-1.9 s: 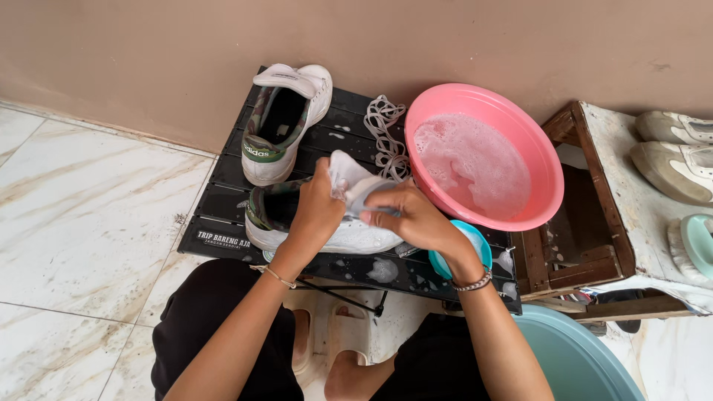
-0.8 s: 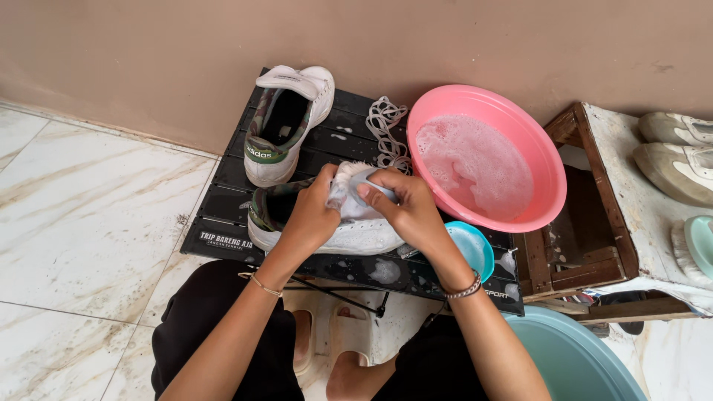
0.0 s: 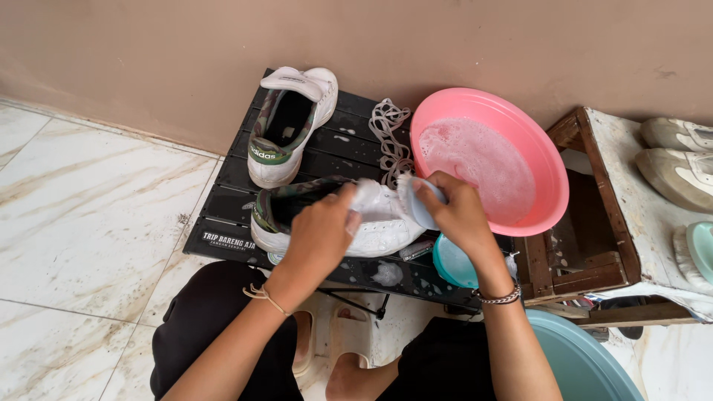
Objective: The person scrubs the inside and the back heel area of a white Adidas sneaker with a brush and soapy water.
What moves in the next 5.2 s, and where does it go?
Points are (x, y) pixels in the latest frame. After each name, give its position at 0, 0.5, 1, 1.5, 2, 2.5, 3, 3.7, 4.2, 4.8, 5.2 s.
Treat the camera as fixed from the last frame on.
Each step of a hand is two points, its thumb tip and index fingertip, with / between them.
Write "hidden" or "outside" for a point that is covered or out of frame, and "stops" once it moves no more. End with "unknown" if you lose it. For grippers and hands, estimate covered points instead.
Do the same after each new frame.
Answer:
white Adidas sneaker: (338, 219) (337, 220) (338, 212) (333, 209) (340, 206) (337, 205) (334, 203) (327, 210) (332, 214) (333, 208) (323, 210)
pale blue scrub brush: (420, 200) (414, 197) (365, 236) (378, 226) (368, 230) (376, 216) (365, 219) (444, 224) (469, 235) (358, 234) (370, 225)
left hand: (355, 220)/(355, 192) (335, 195)/(308, 187) (340, 209)/(331, 206) (333, 181)/(325, 193) (342, 176)/(336, 187) (342, 180)/(334, 192) (339, 174)/(333, 191) (337, 189)/(324, 207) (343, 206)/(335, 208) (340, 187)/(336, 201) (335, 182)/(335, 193)
right hand: (416, 190)/(417, 197) (410, 194)/(413, 196) (356, 237)/(357, 239) (365, 226)/(371, 229) (356, 233)/(358, 237) (362, 217)/(368, 217) (353, 219)/(358, 220) (434, 218)/(439, 220) (454, 226)/(460, 228) (341, 231)/(347, 235) (352, 225)/(358, 228)

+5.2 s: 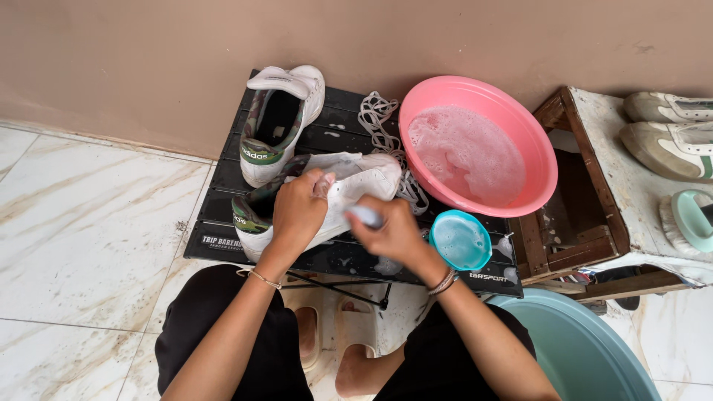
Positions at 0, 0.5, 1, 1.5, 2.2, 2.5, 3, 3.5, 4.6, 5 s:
white Adidas sneaker: (317, 205) (321, 207) (328, 212) (326, 217) (327, 211) (326, 209) (326, 215) (326, 214) (321, 211) (320, 209)
pale blue scrub brush: (364, 216) (387, 185) (356, 221) (387, 191) (354, 206) (356, 216) (370, 212) (331, 244) (348, 236) (361, 209)
left hand: (327, 177)/(328, 188) (336, 188)/(340, 195) (328, 193)/(330, 198) (332, 193)/(336, 192) (327, 194)/(331, 192) (326, 189)/(328, 190) (330, 191)/(332, 191) (327, 196)/(332, 192) stops
right hand: (347, 218)/(353, 220) (377, 180)/(384, 181) (340, 229)/(347, 238) (374, 201)/(378, 204) (343, 225)/(340, 232) (342, 242)/(342, 242) (356, 231)/(357, 239) (321, 272)/(331, 277) (337, 255)/(340, 256) (349, 219)/(351, 222)

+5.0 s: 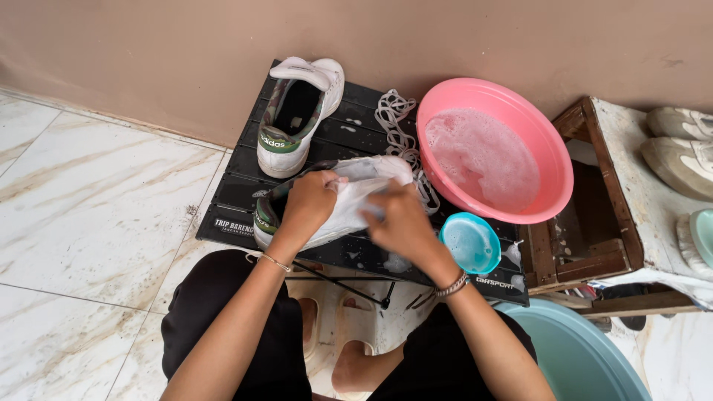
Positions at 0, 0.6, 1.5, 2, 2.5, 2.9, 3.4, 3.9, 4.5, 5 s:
white Adidas sneaker: (333, 202) (335, 202) (341, 195) (331, 204) (313, 209) (301, 203) (303, 205) (302, 196) stops
pale blue scrub brush: (375, 204) (398, 196) (476, 185) (403, 212) (402, 197) (385, 216) (408, 199) (390, 220) (387, 217) (406, 200)
left hand: (338, 185)/(346, 180) (340, 184)/(349, 182) (379, 193)/(369, 198) (345, 223)/(352, 212) (334, 226)/(351, 214) (341, 236)/(350, 211) (356, 244)/(358, 210) (363, 203)/(360, 203) (363, 201)/(359, 205) (359, 211)/(356, 216)
right hand: (362, 213)/(365, 216) (387, 202)/(391, 201) (469, 189)/(471, 183) (394, 220)/(399, 213) (393, 202)/(401, 197) (369, 218)/(373, 217) (401, 220)/(405, 221) (375, 244)/(377, 248) (371, 233)/(382, 240) (393, 213)/(401, 217)

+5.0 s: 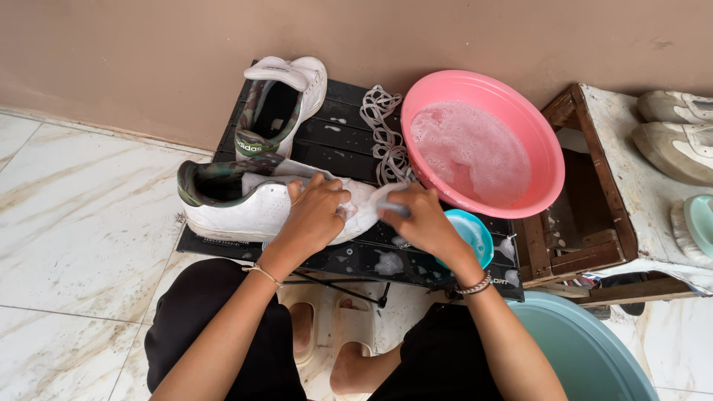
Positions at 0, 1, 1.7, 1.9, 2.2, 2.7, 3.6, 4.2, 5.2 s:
white Adidas sneaker: (281, 202) (317, 199) stops
pale blue scrub brush: (391, 200) (398, 198) (383, 198) (374, 184) (365, 181) (345, 219) (342, 217) (367, 179) (368, 184)
left hand: (344, 213)/(342, 219) (317, 183)/(315, 179) (347, 168)/(350, 166) (341, 165)/(346, 164) (331, 162)/(336, 160) (332, 161)/(335, 160) (333, 164)/(339, 158) (337, 174)/(349, 148) (331, 193)/(348, 157)
right hand: (378, 215)/(387, 218) (391, 197)/(399, 199) (375, 199)/(376, 198) (363, 179)/(365, 188) (356, 173)/(363, 186) (325, 219)/(333, 227) (327, 218)/(336, 226) (348, 173)/(353, 179) (349, 188)/(357, 197)

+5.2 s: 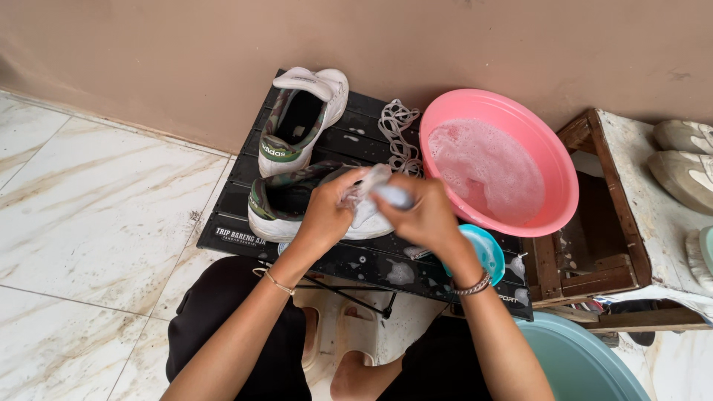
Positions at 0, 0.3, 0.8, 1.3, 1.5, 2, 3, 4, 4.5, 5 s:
pale blue scrub brush: (390, 195) (387, 207) (416, 187) (417, 225) (426, 217) (405, 201) (378, 224) (377, 230) (398, 221) (396, 205)
left hand: (351, 201)/(369, 168) (351, 195)/(369, 166) (372, 176)/(382, 152) (395, 211)/(389, 232) (387, 215)/(386, 203) (383, 207)/(386, 190) (358, 209)/(360, 197) (356, 195)/(358, 193) (376, 199)/(372, 189) (366, 197)/(368, 189)
right hand: (372, 197)/(379, 206) (366, 209)/(375, 217) (406, 181)/(414, 189) (411, 193)/(415, 203) (415, 193)/(418, 205) (388, 198)/(394, 201) (364, 221)/(386, 236) (359, 228)/(374, 245) (385, 218)/(406, 234) (381, 200)/(394, 213)

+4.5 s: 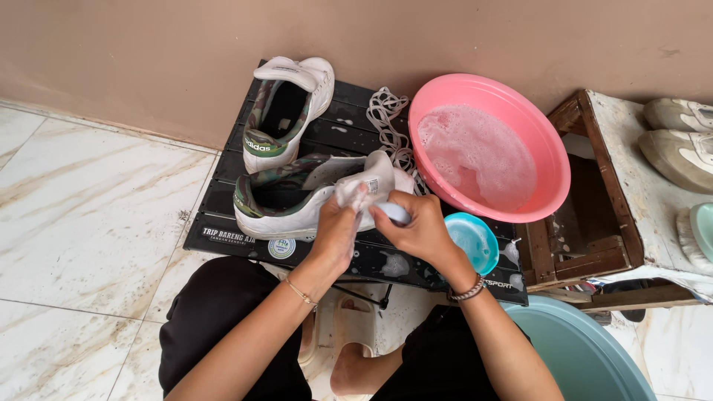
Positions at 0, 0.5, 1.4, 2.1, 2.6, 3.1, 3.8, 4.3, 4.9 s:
pale blue scrub brush: (390, 212) (387, 195) (390, 205) (418, 181) (384, 204) (395, 184) (391, 185) (372, 215) (371, 211)
left hand: (366, 190)/(363, 180) (356, 188)/(359, 180) (356, 185)/(359, 180) (372, 190)/(365, 181) (362, 216)/(368, 202) (370, 216)/(362, 200) (375, 225)/(366, 209) (369, 220)/(362, 203) (366, 226)/(363, 201)
right hand: (376, 209)/(399, 225) (372, 191)/(386, 204) (377, 202)/(394, 213) (401, 176)/(409, 188) (370, 206)/(382, 210) (380, 183)/(389, 192) (380, 181)/(393, 191) (355, 220)/(369, 227) (356, 212)/(377, 224)

